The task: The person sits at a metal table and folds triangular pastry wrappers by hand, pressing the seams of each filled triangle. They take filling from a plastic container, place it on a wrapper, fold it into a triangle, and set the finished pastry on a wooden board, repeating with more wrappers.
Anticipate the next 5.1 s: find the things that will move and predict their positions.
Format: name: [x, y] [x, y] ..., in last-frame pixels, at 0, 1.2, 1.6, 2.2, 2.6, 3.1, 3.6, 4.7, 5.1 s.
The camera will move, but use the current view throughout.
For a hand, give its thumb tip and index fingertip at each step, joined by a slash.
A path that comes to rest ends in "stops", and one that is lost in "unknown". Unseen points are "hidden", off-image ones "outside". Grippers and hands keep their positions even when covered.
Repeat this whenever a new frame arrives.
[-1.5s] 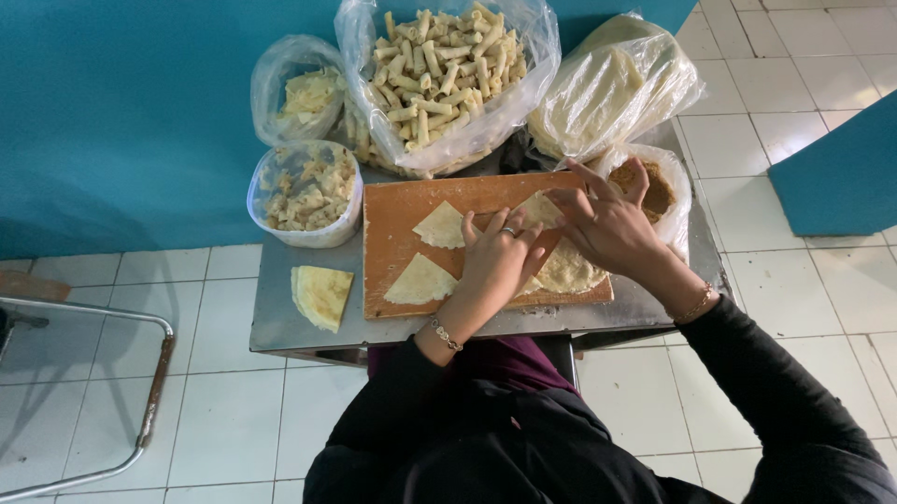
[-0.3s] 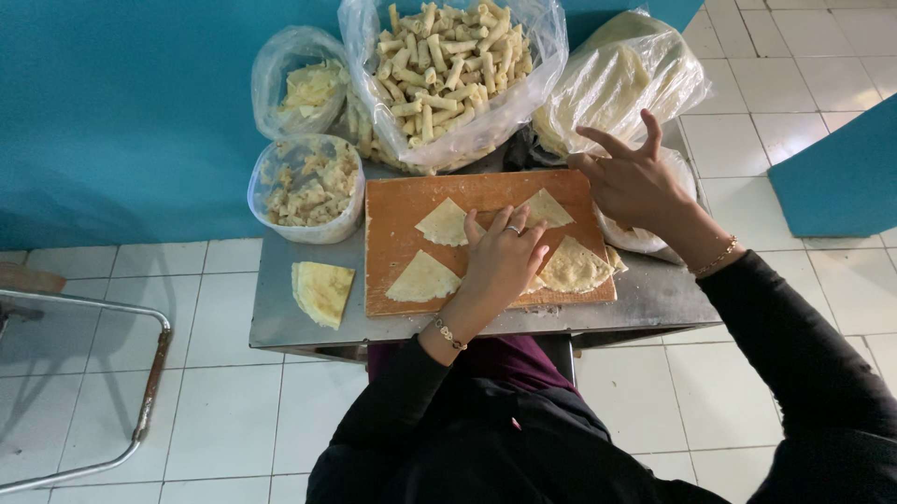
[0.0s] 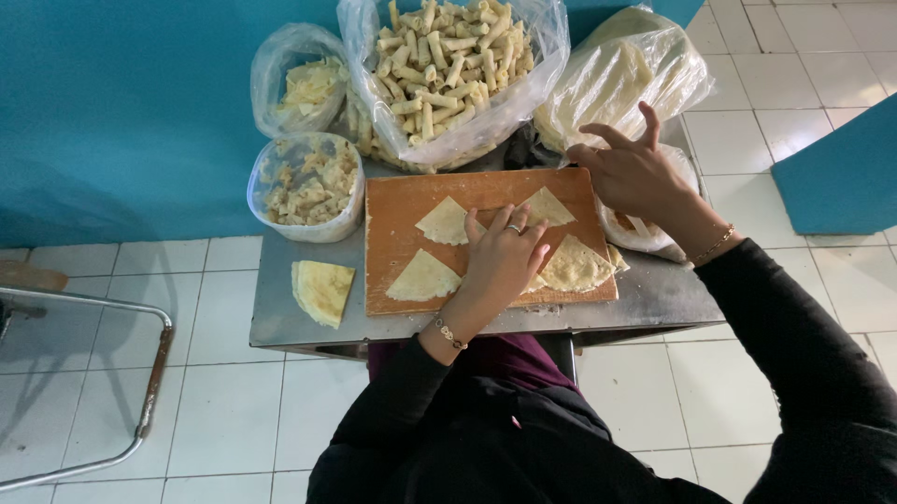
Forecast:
round plastic tub of pale paste: [307, 188] [307, 188] [307, 188] [307, 188] [307, 188] [307, 188] [318, 185] [340, 189] [342, 188]
left hand: [545, 248]/[544, 223] [544, 250]/[544, 223] [545, 248]/[545, 223] [544, 247]/[544, 223] [542, 248]/[543, 223] [498, 240]/[491, 229] [259, 165]/[271, 165] [293, 210]/[284, 179] [296, 209]/[289, 179]
right hand: [590, 160]/[569, 153] [551, 216]/[538, 178] [559, 223]/[548, 184] [563, 224]/[544, 186] [577, 219]/[562, 203] [573, 227]/[557, 204] [496, 229]/[477, 212] [388, 246]/[356, 235] [388, 246]/[358, 237]

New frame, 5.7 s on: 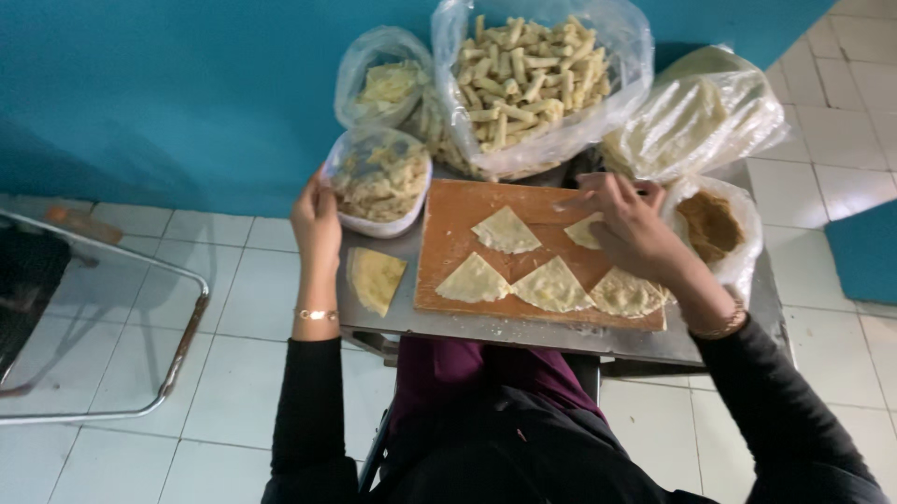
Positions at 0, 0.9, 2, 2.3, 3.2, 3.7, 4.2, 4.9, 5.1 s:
left hand: [326, 167]/[327, 147] [553, 271]/[556, 248] [484, 260]/[487, 243] [485, 264]/[491, 245] [485, 263]/[492, 246] [469, 255]/[472, 240] [438, 252]/[437, 226] [390, 257]/[383, 225] [398, 265]/[394, 230]
right hand: [598, 227]/[582, 191] [617, 254]/[606, 215] [527, 247]/[515, 214] [538, 249]/[525, 208] [540, 243]/[526, 226] [526, 278]/[538, 254] [532, 285]/[518, 262] [552, 267]/[535, 239] [571, 259]/[556, 218]

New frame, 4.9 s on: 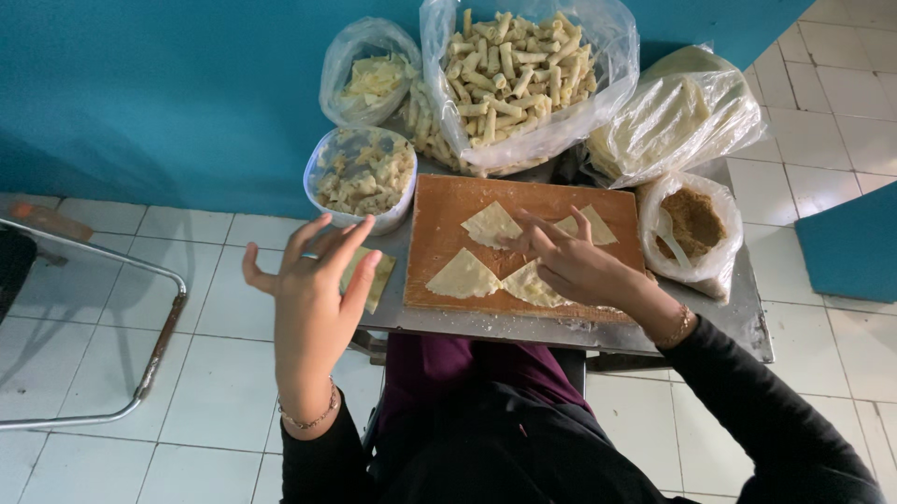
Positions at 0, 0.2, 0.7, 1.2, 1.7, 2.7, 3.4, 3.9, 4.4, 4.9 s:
white plastic spoon: [669, 239] [669, 239] [669, 239] [669, 239] [669, 239] [682, 247] [688, 247] [577, 283] [568, 280] [587, 278]
left hand: [378, 253]/[371, 221] [386, 261]/[382, 226] [420, 270]/[420, 242] [429, 264]/[431, 250] [413, 260]/[417, 256] [412, 259]/[416, 259] [412, 259]/[412, 260] [489, 297]/[514, 280] [496, 303]/[523, 282] [503, 302]/[530, 281]
right hand: [539, 262]/[522, 235] [558, 255]/[543, 214] [544, 255]/[527, 229] [594, 244]/[611, 230] [668, 268]/[690, 271] [707, 257]/[703, 264] [736, 259]/[719, 275] [614, 290]/[613, 293] [603, 288]/[604, 290] [629, 285]/[624, 292]

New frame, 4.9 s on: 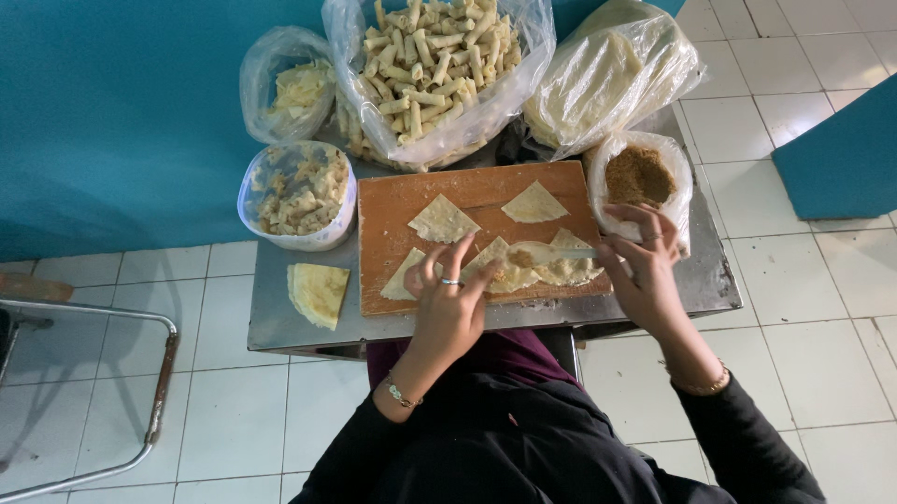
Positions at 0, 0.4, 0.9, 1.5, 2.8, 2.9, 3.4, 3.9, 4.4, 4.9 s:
white plastic spoon: [548, 253] [600, 255] [592, 256] [601, 255] [624, 184] [625, 192] [663, 191] [468, 259] [452, 259] [452, 260]
left hand: [478, 290]/[499, 264] [537, 296]/[570, 266] [540, 291]/[566, 265] [514, 278]/[525, 253] [534, 292]/[539, 279] [523, 293]/[527, 280] [465, 269]/[468, 261] [393, 295]/[408, 269] [409, 294]/[418, 269] [411, 299]/[418, 280]
right hand: [598, 251]/[595, 258] [649, 265]/[648, 269] [643, 265]/[642, 270] [645, 267]/[649, 260] [648, 192]/[648, 198] [651, 200]/[652, 207] [719, 196]/[707, 216] [515, 252]/[518, 258] [489, 252]/[489, 247] [490, 251]/[490, 246]

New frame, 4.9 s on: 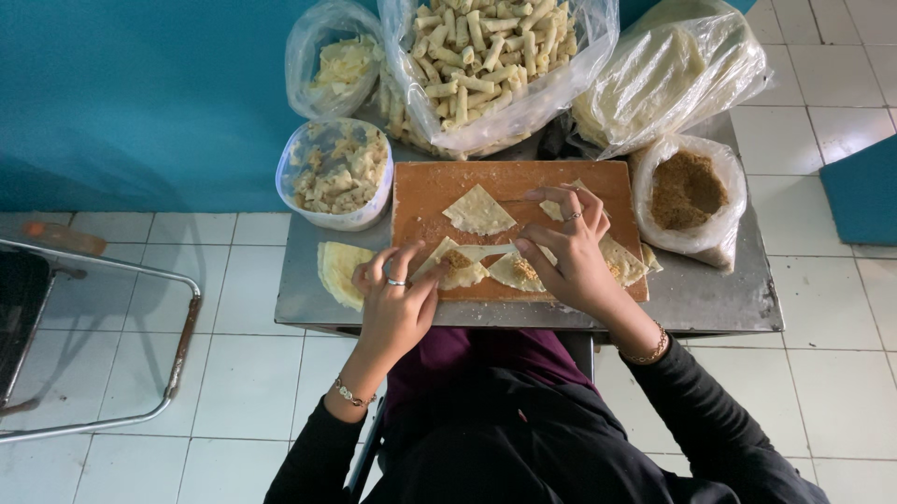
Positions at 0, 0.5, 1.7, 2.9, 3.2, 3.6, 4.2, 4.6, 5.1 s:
white plastic spoon: [479, 252] [478, 252] [506, 206] [602, 193] [601, 195] [601, 198] [604, 200] [605, 197] [692, 192]
left hand: [433, 287]/[443, 269] [432, 287]/[441, 267] [456, 248]/[475, 209] [535, 219]/[558, 198] [548, 212]/[570, 197] [544, 218]/[570, 202] [536, 224]/[572, 197] [534, 225]/[565, 198] [555, 196]/[559, 197]
right hand: [519, 247]/[520, 242] [515, 249]/[515, 244] [543, 207]/[546, 204] [646, 201]/[647, 200] [640, 205]/[642, 199] [640, 207]/[642, 200] [645, 209]/[647, 206] [646, 211]/[649, 208] [727, 230]/[723, 238]

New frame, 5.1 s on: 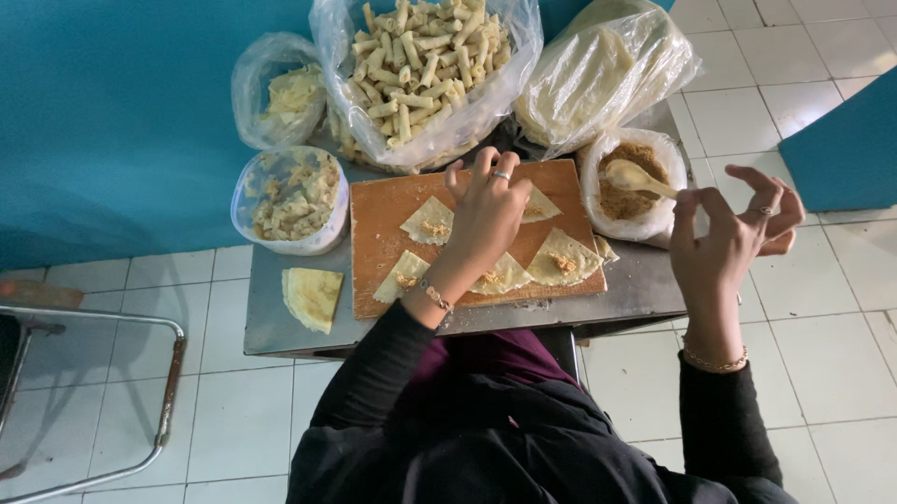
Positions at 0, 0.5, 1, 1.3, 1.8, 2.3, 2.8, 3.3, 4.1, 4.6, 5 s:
white plastic spoon: [643, 181] [627, 194] stops
triangular pastry wrapper: [498, 274] [498, 274] [498, 274] [493, 269] [493, 268] [493, 268] [491, 267] [493, 265] [491, 259] stops
left hand: [516, 198]/[520, 199] [480, 253]/[470, 246] [459, 279]/[454, 278] [463, 277]/[460, 275] [487, 273]/[490, 257] [487, 280]/[493, 259] [485, 298]/[488, 276] [491, 285]/[484, 283] [495, 276]/[488, 269] [487, 290]/[483, 276] [488, 278]/[484, 270]
right hand: [684, 213]/[682, 221] [542, 282]/[557, 271] [522, 288]/[532, 283] [525, 287]/[536, 280] [517, 280]/[520, 269] [512, 285]/[513, 254] [504, 301]/[511, 250] [510, 298]/[511, 261] [502, 279]/[503, 271] [513, 293]/[510, 275] [496, 281]/[496, 271]

